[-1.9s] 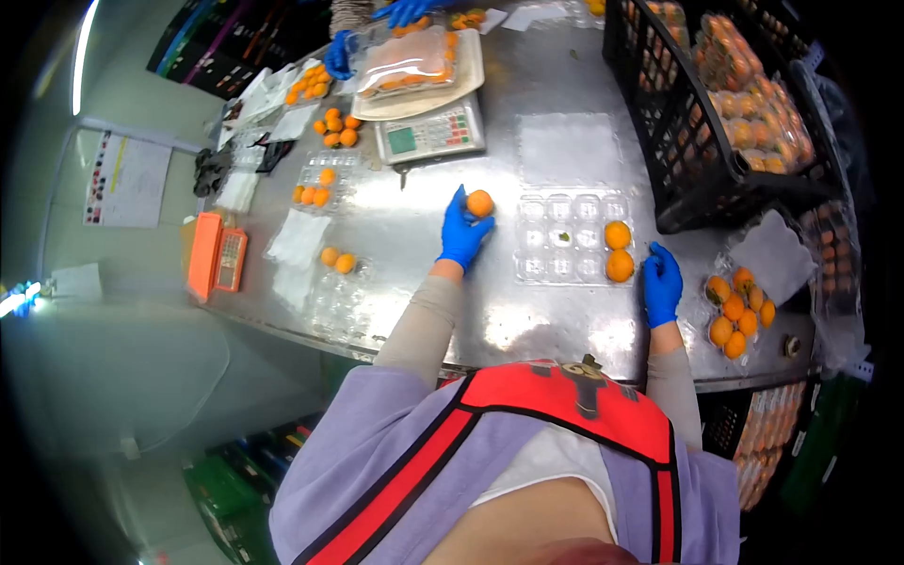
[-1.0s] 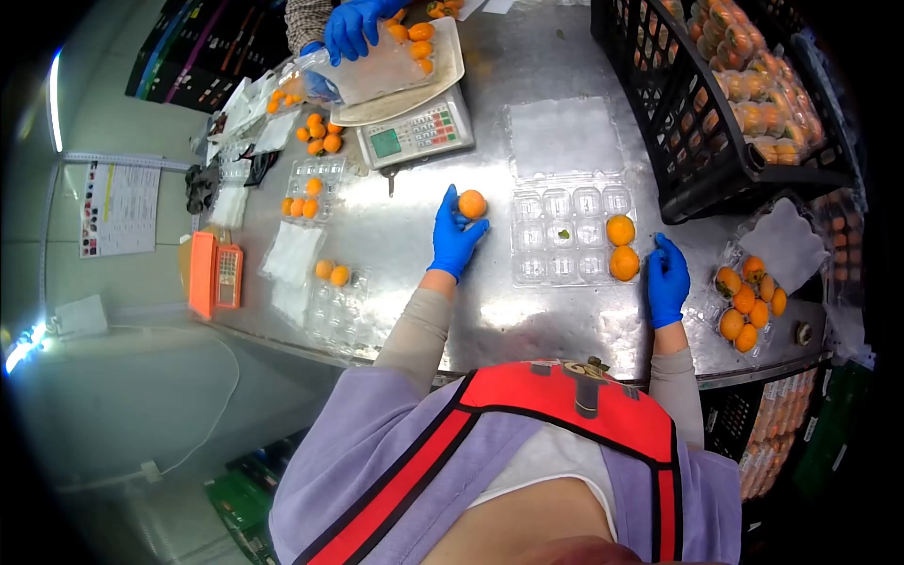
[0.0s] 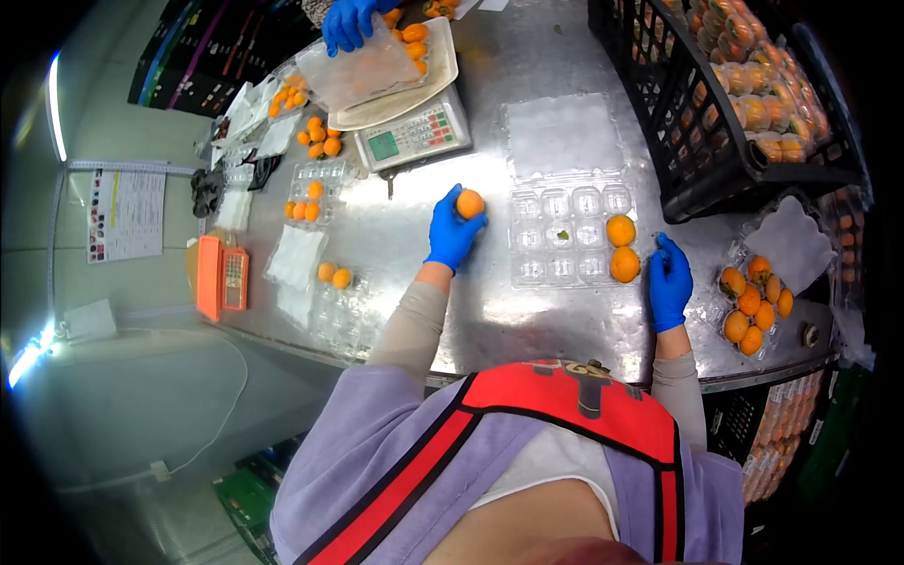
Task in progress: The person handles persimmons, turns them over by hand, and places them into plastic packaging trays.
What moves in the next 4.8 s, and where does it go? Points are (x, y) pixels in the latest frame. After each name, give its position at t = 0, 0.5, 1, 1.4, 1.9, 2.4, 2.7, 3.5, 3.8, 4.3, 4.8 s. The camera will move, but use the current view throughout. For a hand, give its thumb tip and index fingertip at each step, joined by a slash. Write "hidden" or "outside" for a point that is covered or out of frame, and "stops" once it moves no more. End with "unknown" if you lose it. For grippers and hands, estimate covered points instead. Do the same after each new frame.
orange persimmon: (470, 203) (456, 47) (447, 64) (450, 69) (473, 70) (403, 34) (372, 42) (367, 40) (372, 37) (376, 39) hidden
left hand: (484, 219)/(458, 187) (481, 50)/(442, 37) (467, 72)/(431, 57) (469, 79)/(432, 60) (495, 83)/(459, 59) (426, 43)/(388, 29) (386, 51)/(356, 35) (384, 44)/(352, 37) (385, 43)/(354, 34) (393, 42)/(365, 34) (355, 29)/(340, 29)

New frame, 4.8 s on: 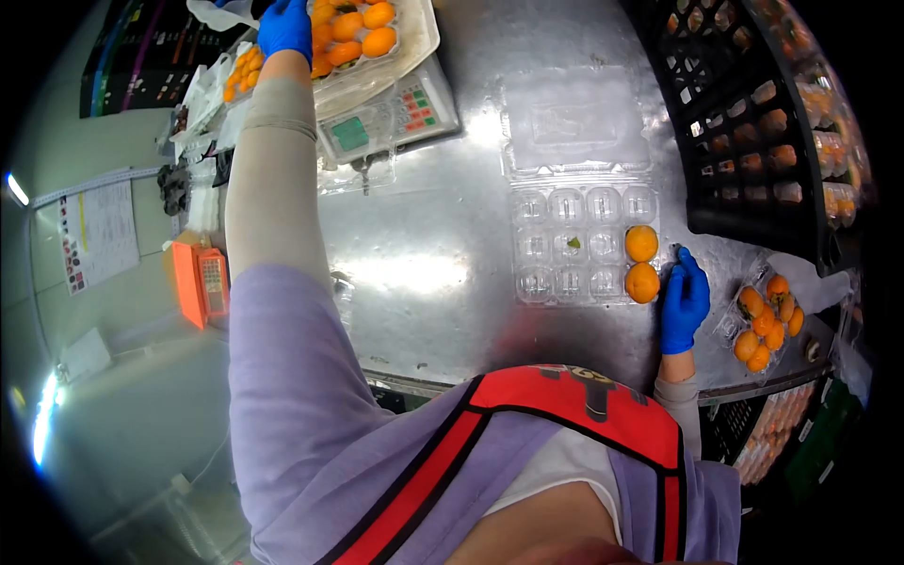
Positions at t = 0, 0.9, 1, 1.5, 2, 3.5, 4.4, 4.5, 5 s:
left hand: outside outside outside (339, 3)/(332, 4) (344, 5)/outside outside (283, 100)/(268, 81) (289, 98)/(268, 74) (280, 93)/(260, 74)

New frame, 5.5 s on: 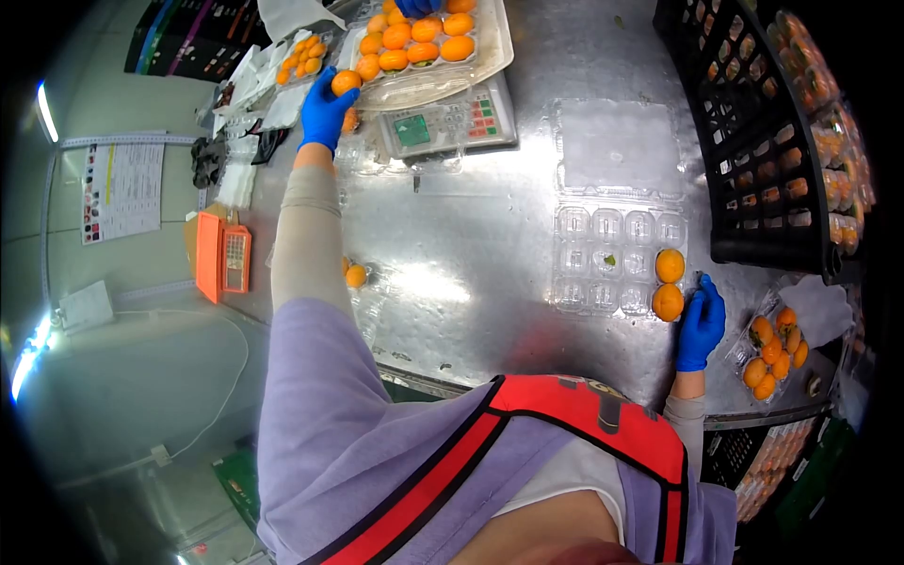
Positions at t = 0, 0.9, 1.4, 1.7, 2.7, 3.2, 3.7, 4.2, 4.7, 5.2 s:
orange persimmon: (346, 83) (358, 87) (366, 120) (366, 120) (366, 120) (351, 93) (366, 67) stops
orange persimmon: (369, 66) (369, 66) (368, 63) (336, 60) (635, 332) (635, 335) (635, 333) (635, 337) (631, 347) (633, 310)
left hand: (357, 91)/(332, 69) (368, 103)/(347, 78) (374, 68)/(358, 54) (333, 66)/(334, 65) (549, 224)/(543, 165) (362, 104)/(361, 71) (373, 76)/(352, 59) (341, 85)/(329, 66) (607, 350)/(623, 317) (625, 329)/(637, 290)
right hand: (702, 295)/(706, 277) (701, 295)/(705, 278) (701, 295)/(706, 277) (701, 295)/(705, 278) (651, 320)/(627, 297) (650, 324)/(627, 303) (649, 321)/(627, 302) (650, 328)/(628, 305) (648, 342)/(627, 316) (663, 303)/(635, 272)

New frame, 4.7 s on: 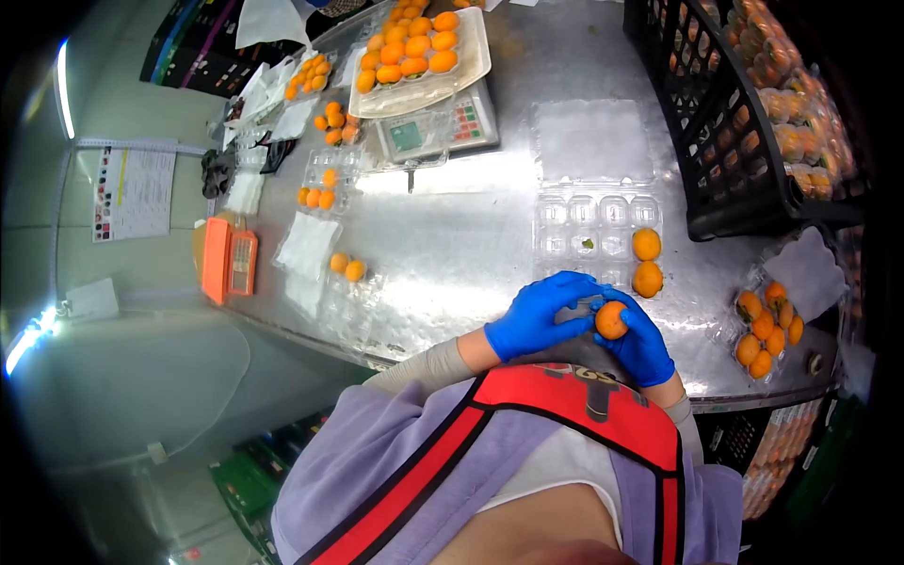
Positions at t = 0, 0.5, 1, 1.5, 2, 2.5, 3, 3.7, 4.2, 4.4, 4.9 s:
orange persimmon: (612, 321) (608, 281) (611, 233) (625, 251) (620, 256) (615, 239) (653, 212) (648, 211) (668, 227) stops
left hand: (585, 318)/(597, 285) (602, 300)/(609, 260) (603, 254)/(605, 210) (614, 278)/(623, 227) (612, 277)/(617, 230) (607, 264)/(608, 214) (642, 228)/(649, 184) (634, 216)/(637, 185) (634, 225)/(637, 193) (593, 196)/(580, 154) (569, 268)/(558, 222)
right hand: (626, 311)/(605, 291) (635, 270)/(607, 246) (650, 261)/(627, 229) (618, 273)/(634, 229) (640, 284)/(672, 248) (655, 289)/(668, 269) (656, 286)/(664, 264) (647, 288)/(660, 269) (656, 284)/(660, 272) (662, 281)/(667, 269) unknown

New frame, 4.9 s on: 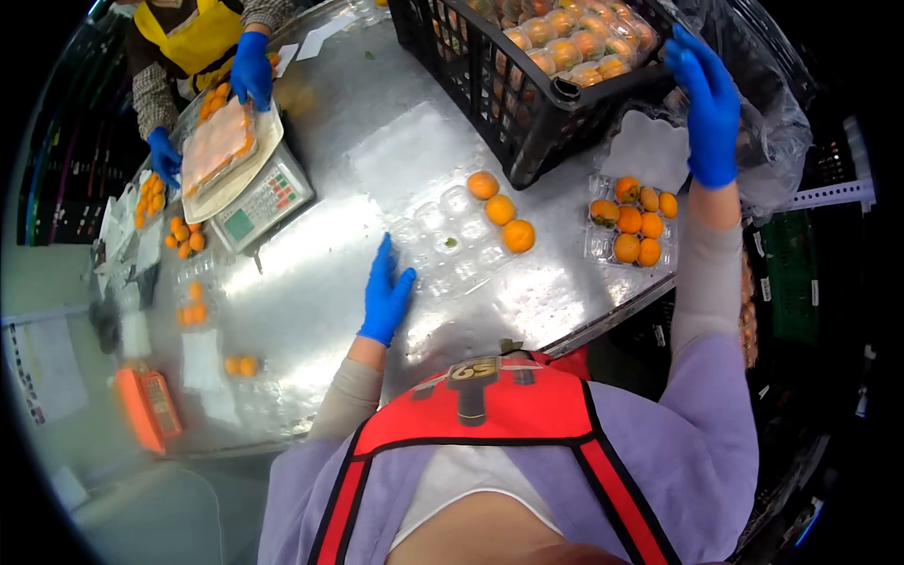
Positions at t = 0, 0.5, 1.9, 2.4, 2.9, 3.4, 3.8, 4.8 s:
clear plastic clamshell pack of persimmons: hidden hidden (373, 345) (378, 338) (390, 330) (380, 332) (373, 328) (368, 326)
white foam padding sheet: hidden hidden (364, 340) (375, 337) (387, 329) (378, 332) (368, 328) (350, 318)
left hand: (413, 273)/(386, 239) (371, 314)/(343, 289) (315, 371)/(343, 318) (328, 382)/(354, 340) (373, 325)/(334, 302) (430, 359)/(382, 310) (410, 363)/(384, 319) (373, 332)/(373, 316)
right hand: (684, 57)/(679, 33) outside (448, 385)/(411, 384) (425, 317)/(417, 267) (432, 326)/(433, 328) (429, 323)/(426, 324) (423, 333)/(425, 337) (419, 323)/(418, 324)

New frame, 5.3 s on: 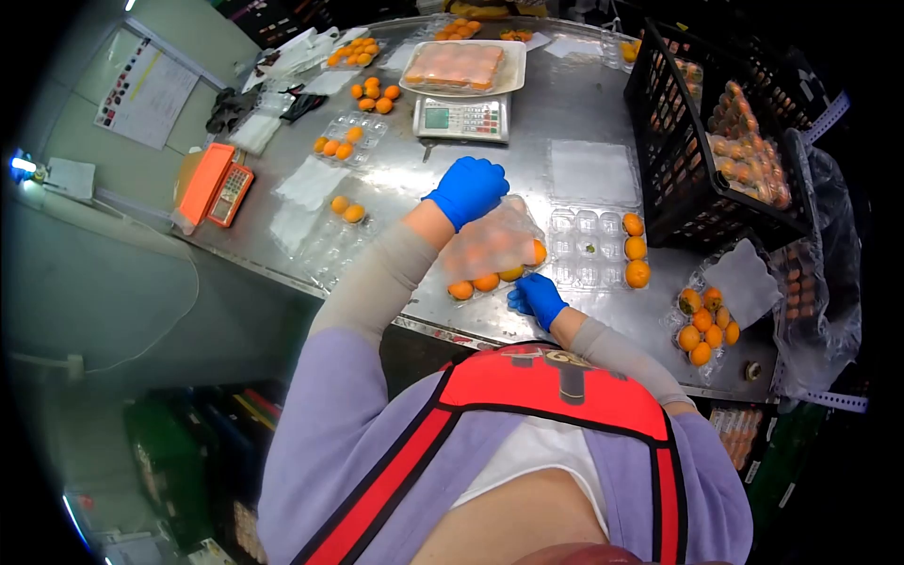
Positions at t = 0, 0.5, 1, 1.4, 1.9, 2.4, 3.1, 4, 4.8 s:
white foam padding sheet: (487, 242) (487, 242) (487, 242) (487, 242) (487, 242) (482, 220) (475, 167) stops
left hand: (495, 191)/(491, 193) (484, 246)/(495, 235) (460, 149)/(473, 139) (452, 163)/(451, 123) (459, 274)/(449, 228) (451, 237)/(438, 219) (438, 259)/(416, 240) (459, 257)/(444, 227) (475, 254)/(473, 226)
right hand: (517, 280)/(513, 281) (524, 264)/(513, 278) (522, 266)/(515, 276) (522, 271)/(514, 276) (524, 299)/(520, 295) (528, 245)/(526, 211) (514, 147)/(518, 132) (553, 202)/(566, 178) (542, 226)/(546, 203)

